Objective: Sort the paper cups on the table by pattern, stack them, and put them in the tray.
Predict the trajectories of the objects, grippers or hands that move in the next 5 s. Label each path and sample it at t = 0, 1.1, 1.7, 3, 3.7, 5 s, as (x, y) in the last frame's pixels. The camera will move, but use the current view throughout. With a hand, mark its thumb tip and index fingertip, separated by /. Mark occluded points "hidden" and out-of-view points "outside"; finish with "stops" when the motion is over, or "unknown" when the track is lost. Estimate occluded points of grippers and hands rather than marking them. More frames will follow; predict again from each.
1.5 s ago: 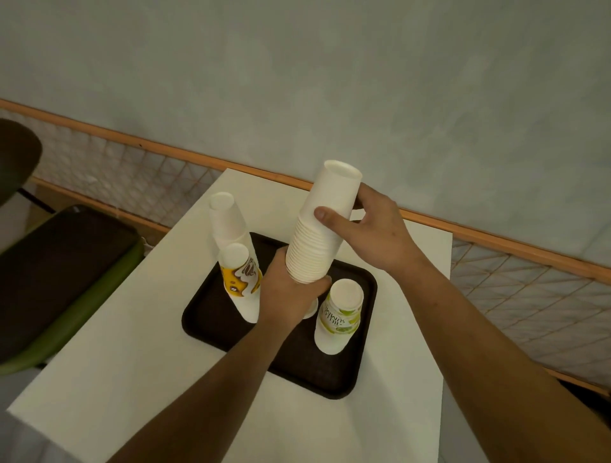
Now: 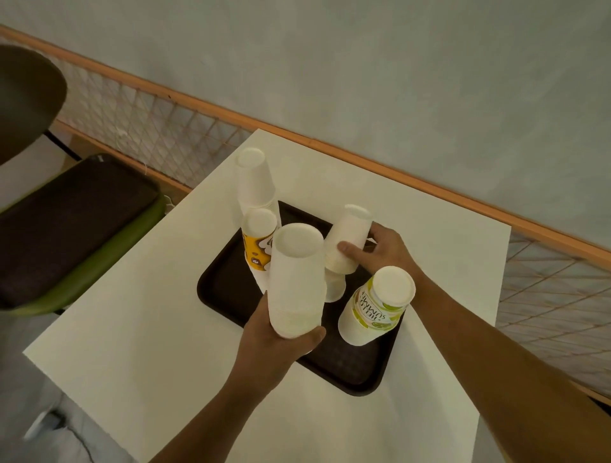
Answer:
stack of white paper cups: (297, 284) (309, 247) (312, 231) (293, 265) (303, 243) (328, 236)
small bunch of white paper cups: (347, 239) (345, 262) (345, 262) (345, 262) hidden hidden
small bunch of white paper cups: hidden hidden (324, 170) (343, 226) (349, 247) (349, 247)
left hand: (321, 334)/(295, 291) (341, 307)/(305, 249) (335, 284)/(301, 225) (317, 307)/(292, 254) (329, 290)/(302, 230) (353, 277)/(316, 229)
right hand: (340, 242)/(349, 224) (338, 202)/(329, 174) (305, 176)/(314, 135) (332, 231)/(343, 207) (366, 180)/(368, 138) (340, 164)/(355, 144)

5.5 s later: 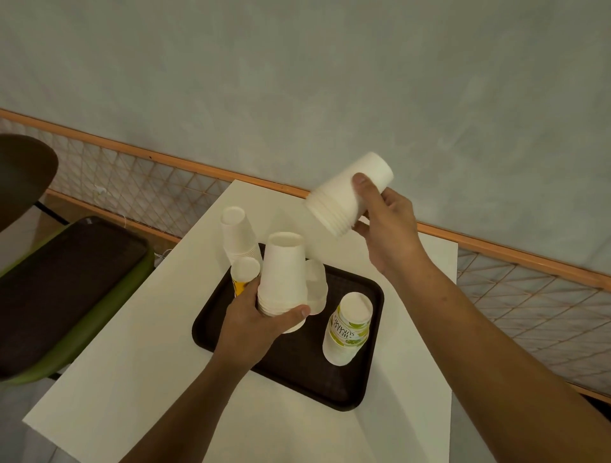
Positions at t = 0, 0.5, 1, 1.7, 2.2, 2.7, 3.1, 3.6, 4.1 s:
stack of white paper cups: (284, 277) (279, 273) (284, 270) (293, 264) (298, 257) (337, 218) (322, 236) (316, 263) (320, 272)
small bunch of white paper cups: (347, 194) (315, 248) (314, 277) (314, 277) (314, 277) (314, 277) (314, 277) hidden hidden
left hand: (308, 312)/(280, 274) (301, 309)/(278, 272) (307, 305)/(283, 269) (318, 298)/(292, 261) (319, 298)/(291, 258) (307, 281)/(286, 249) (317, 214)/(320, 194) (316, 242)/(310, 229) (331, 252)/(320, 223)
right hand: (356, 179)/(351, 185) (308, 254)/(318, 233) (326, 285)/(318, 250) (283, 260)/(291, 232) (289, 249)/(301, 226) (334, 207)/(351, 190) (308, 241)/(321, 219) (305, 261)/(316, 237) (363, 247)/(362, 232)

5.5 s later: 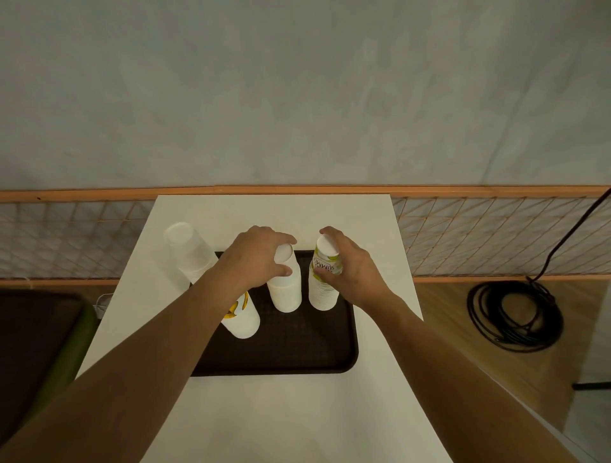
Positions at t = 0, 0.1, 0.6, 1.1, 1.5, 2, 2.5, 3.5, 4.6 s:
stack of white paper cups: (284, 281) (285, 281) (286, 282) (286, 284) (279, 289) (275, 291) (272, 291) (267, 296) (270, 288)
stack of green-patterned paper cups: (325, 273) (324, 273) (325, 273) (321, 285) stops
stack of yellow-patterned paper cups: (239, 311) (239, 311) (239, 311) (239, 311) (232, 308) (234, 291) (231, 283) stops
stack of white paper cups: (192, 252) (192, 252) (192, 252) (192, 252) (192, 252) (192, 252) (192, 252) (184, 292) (181, 304)
left hand: (291, 267)/(293, 236) (291, 268)/(294, 236) (289, 270)/(294, 229) (246, 250)/(237, 225) (224, 305)/(237, 270) (228, 279)/(245, 247) (219, 289)/(236, 218) (184, 279)/(199, 244) (231, 282)/(239, 232)
right hand: (315, 270)/(323, 233) (315, 270)/(323, 233) (315, 271)/(322, 233) (307, 246)/(311, 206) (269, 268)/(261, 235) (272, 272)/(266, 245) (258, 271)/(262, 232) (222, 269)/(212, 239) (261, 274)/(260, 230)

